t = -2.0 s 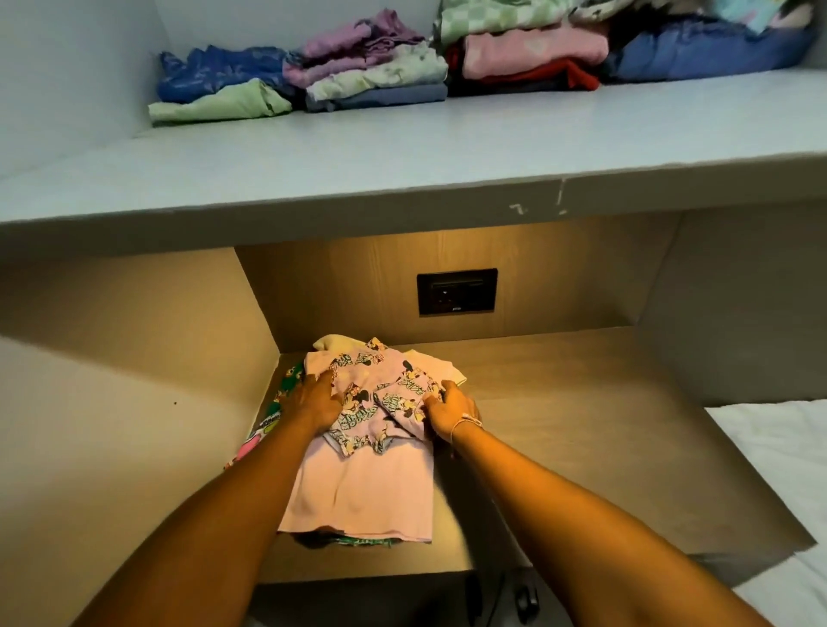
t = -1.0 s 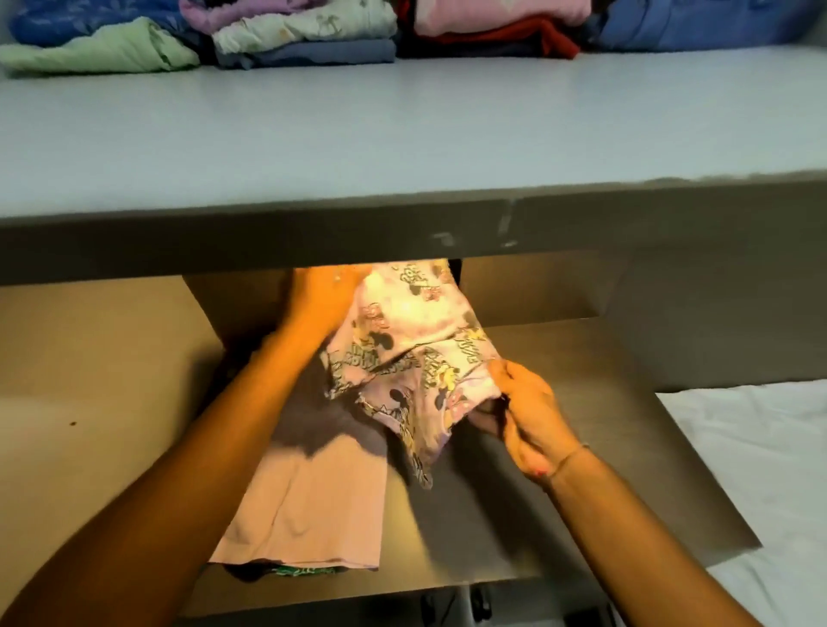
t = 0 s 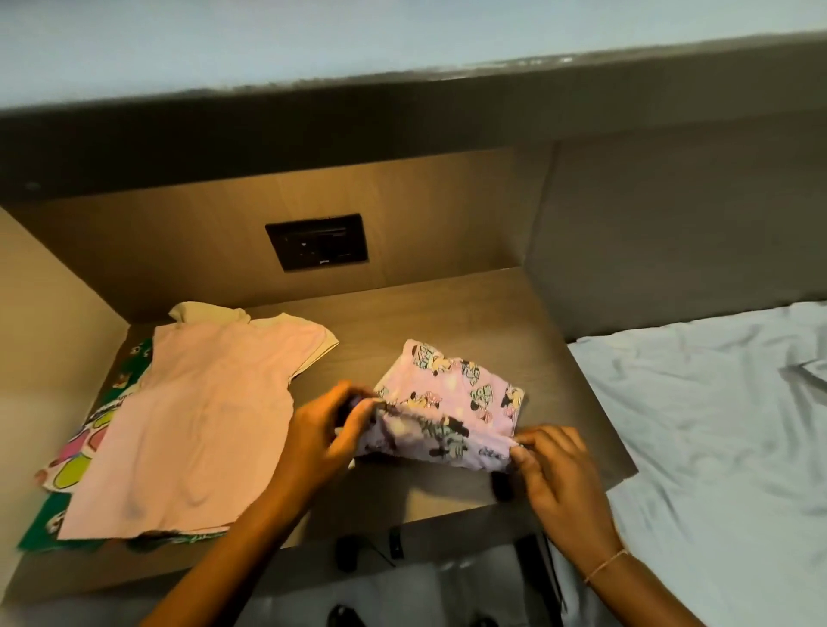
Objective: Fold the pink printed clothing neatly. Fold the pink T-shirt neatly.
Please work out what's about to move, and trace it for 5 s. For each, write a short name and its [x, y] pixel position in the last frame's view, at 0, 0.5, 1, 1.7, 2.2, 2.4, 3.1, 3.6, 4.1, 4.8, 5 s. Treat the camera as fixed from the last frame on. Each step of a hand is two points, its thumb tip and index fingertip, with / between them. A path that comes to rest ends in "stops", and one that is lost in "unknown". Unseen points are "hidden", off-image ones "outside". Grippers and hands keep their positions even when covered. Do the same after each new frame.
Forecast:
pink Minnie Mouse print shorts: [442, 411] [446, 414] [405, 432] [406, 457] [510, 414] [542, 431] [479, 431] stops
pink T-shirt: [194, 424] [194, 424] [194, 424] [194, 424] [194, 424] [194, 424] [194, 424] [182, 424] [141, 373] [306, 314] [339, 421]
left hand: [372, 405]/[377, 402] [438, 433]/[431, 413] [382, 527]/[399, 467] [388, 435]/[354, 423] [475, 387]/[463, 376] [518, 410]/[501, 372] [285, 488]/[280, 452] [265, 511]/[267, 505] [37, 420]/[51, 417] [163, 345]/[166, 341] [252, 503]/[261, 500]
right hand: [517, 445]/[512, 448] [492, 419]/[491, 400] [453, 527]/[434, 460] [438, 444]/[449, 402] [518, 434]/[553, 424] [559, 440]/[582, 423] [365, 441]/[357, 408] [301, 402]/[282, 396] [266, 340]/[250, 336] [455, 321]/[422, 292] [438, 491]/[420, 455]

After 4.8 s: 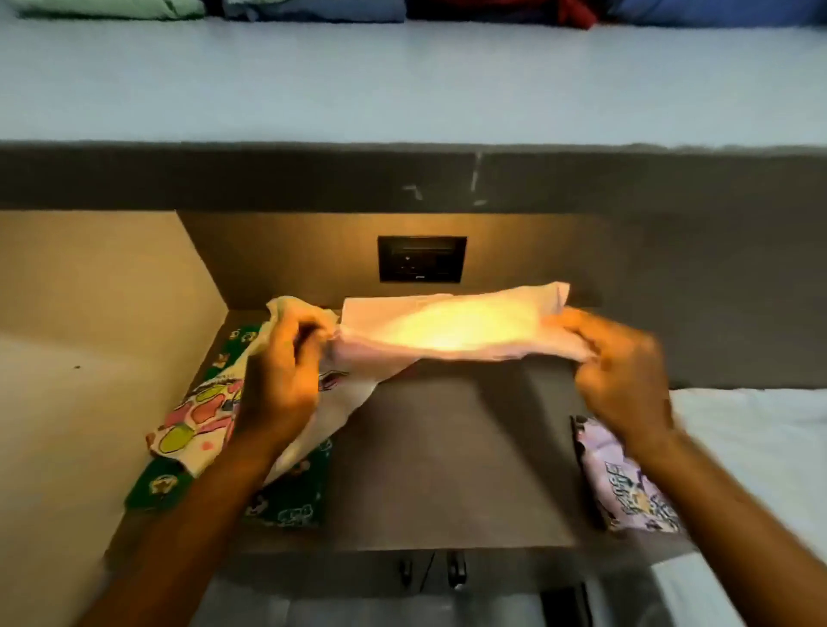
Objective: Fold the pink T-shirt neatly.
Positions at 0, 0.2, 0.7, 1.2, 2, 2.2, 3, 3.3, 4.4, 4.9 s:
pink T-shirt: [452, 326] [448, 433] [444, 444] [451, 446] [461, 455] [459, 457] [445, 455] [444, 454] [451, 446] [482, 445]
left hand: [320, 335]/[329, 332] [360, 498]/[357, 497] [404, 426]/[394, 388] [365, 555]/[363, 520] [379, 401]/[375, 396] [399, 419]/[399, 388] [381, 420]/[384, 411] [388, 413]/[391, 401] [374, 458]/[377, 429] [450, 416]/[446, 392]
right hand: [582, 353]/[553, 321] [531, 521]/[514, 480] [490, 421]/[497, 387] [552, 578]/[539, 514] [546, 418]/[547, 416] [523, 430]/[515, 396] [538, 435]/[540, 426] [505, 437]/[474, 391] [538, 443]/[520, 420] [551, 526]/[539, 497]

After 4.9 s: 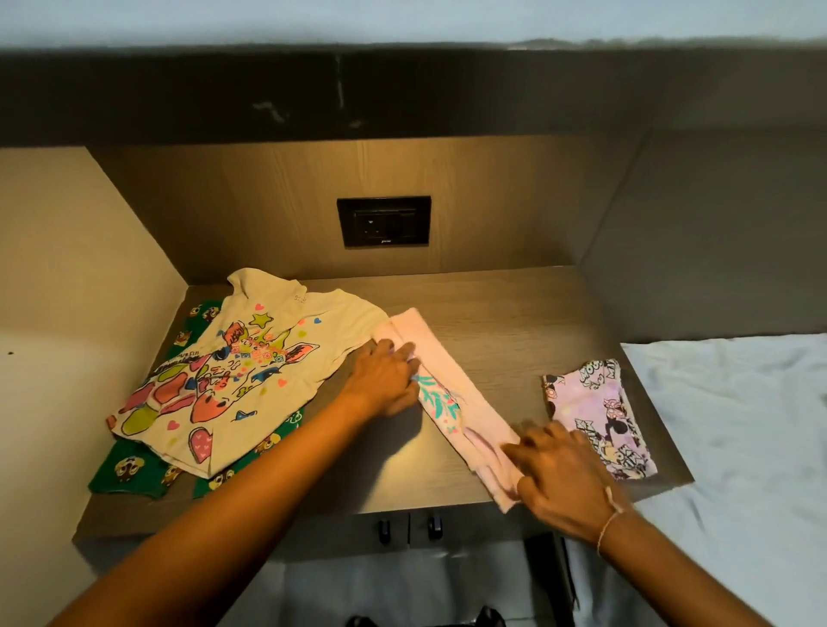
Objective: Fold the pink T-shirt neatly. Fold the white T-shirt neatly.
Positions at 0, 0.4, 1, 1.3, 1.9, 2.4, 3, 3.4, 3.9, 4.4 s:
pink T-shirt: [450, 407] [459, 387] [461, 426] [462, 402] [455, 388] [584, 399] [614, 419] [582, 404] stops
white T-shirt with colorful cartoon print: [243, 365] [243, 365] [243, 365] [243, 365] [243, 365] [243, 365] [243, 365] [243, 365] [226, 350] [231, 319]
left hand: [418, 381]/[415, 357] [437, 384]/[441, 347] [440, 500]/[439, 488] [429, 374]/[425, 389] [438, 386]/[425, 392] [548, 410]/[543, 358] [589, 449]/[561, 381] [365, 417]/[329, 376] [207, 422]/[192, 403] [140, 368]/[137, 368]
right hand: [517, 479]/[507, 453] [482, 484]/[478, 439] [493, 505]/[485, 481] [468, 368]/[475, 354] [461, 389]/[476, 385] [582, 397]/[592, 353] [598, 413]/[603, 368] [450, 386]/[440, 344] [321, 351]/[314, 344] [309, 291]/[308, 294]

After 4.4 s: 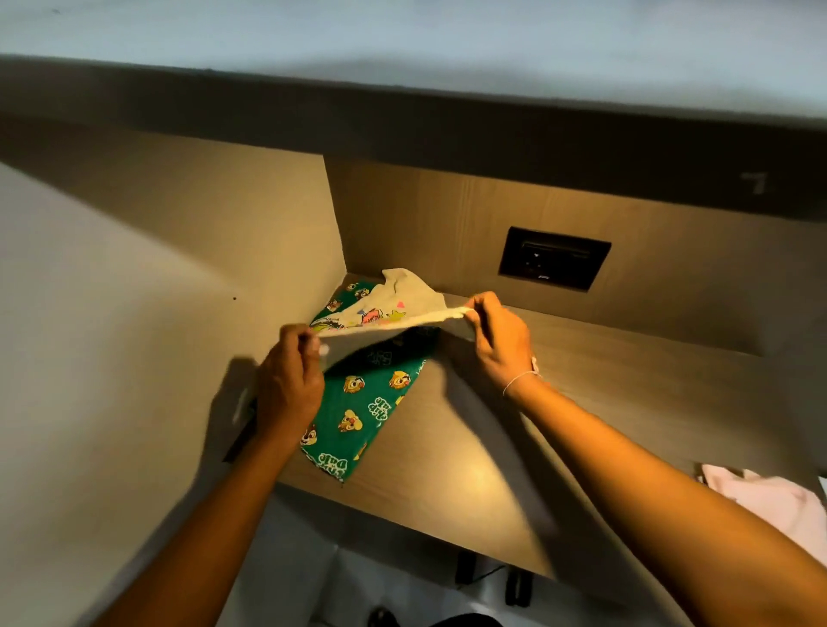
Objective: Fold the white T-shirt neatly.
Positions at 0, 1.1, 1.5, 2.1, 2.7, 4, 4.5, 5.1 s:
white T-shirt with colorful cartoon print: [390, 317] [539, 442] [530, 440] [572, 349] [532, 459] [547, 453] [559, 444] [574, 496]
left hand: [317, 340]/[312, 338] [503, 439]/[499, 397] [450, 414]/[449, 402] [445, 333]/[450, 317] [495, 413]/[490, 379] [498, 432]/[493, 400] [540, 424]/[550, 384] [524, 577]/[539, 560]
right hand: [468, 310]/[466, 313] [592, 445]/[592, 413] [614, 451]/[615, 438] [722, 380]/[709, 373] [594, 438]/[595, 403] [652, 518]/[627, 483] [597, 560]/[582, 509] [615, 609]/[605, 578]

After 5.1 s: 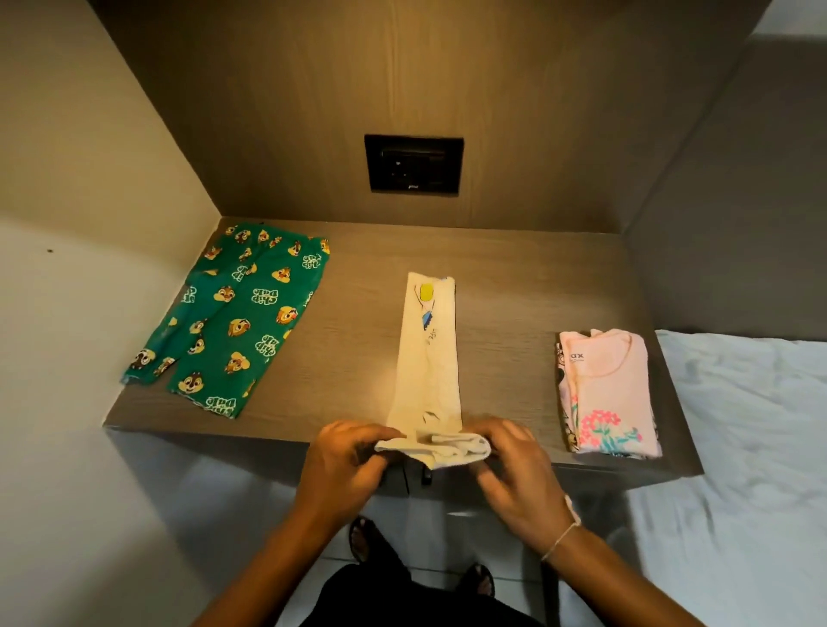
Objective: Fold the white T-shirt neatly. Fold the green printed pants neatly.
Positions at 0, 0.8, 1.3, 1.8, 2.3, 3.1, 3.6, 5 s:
white T-shirt with colorful cartoon print: [429, 375] [420, 328] [419, 314] [584, 347] [622, 390] [579, 364] stops
green chipmunk print pants: [236, 313] [236, 313] [236, 313] [236, 313] [236, 313] [236, 313] [228, 327] [391, 349]
left hand: [391, 452]/[406, 436] [413, 335]/[386, 338] [408, 327]/[399, 310] [567, 373]/[555, 314] [599, 432]/[586, 341] [247, 384]/[237, 375] [165, 354]/[160, 350] [362, 280]/[364, 254]
right hand: [467, 457]/[460, 436] [438, 327]/[456, 331] [436, 331]/[444, 323] [598, 351]/[625, 316] [619, 370]/[635, 326] [325, 290]/[313, 266] [337, 275]/[340, 278] [453, 338]/[472, 306]

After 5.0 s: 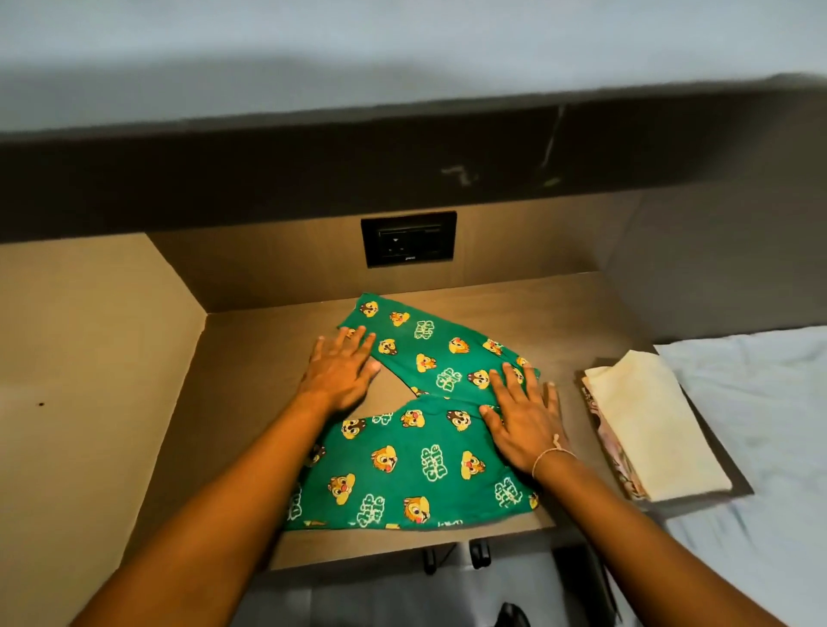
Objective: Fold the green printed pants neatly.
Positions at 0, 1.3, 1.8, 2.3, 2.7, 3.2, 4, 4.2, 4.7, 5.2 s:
green chipmunk print pants: [420, 427] [409, 421] [435, 411] [428, 408] [429, 426] [447, 451] [434, 414] [456, 429] [665, 402] [651, 417]
left hand: [379, 360]/[371, 332] [316, 347]/[320, 351] [381, 336]/[359, 320] [401, 443]/[408, 409] [425, 557]/[418, 519] [426, 445]/[419, 441] [412, 413]/[401, 400] [436, 431]/[418, 369] [647, 414]/[608, 354] [647, 430]/[624, 383]
right hand: [484, 404]/[494, 367] [500, 439]/[498, 440] [512, 405]/[519, 391] [471, 472]/[462, 450] [483, 545]/[462, 503] [478, 440]/[468, 432] [460, 409]/[461, 392] [485, 427]/[483, 370] [698, 399]/[694, 357] [671, 408]/[670, 372]

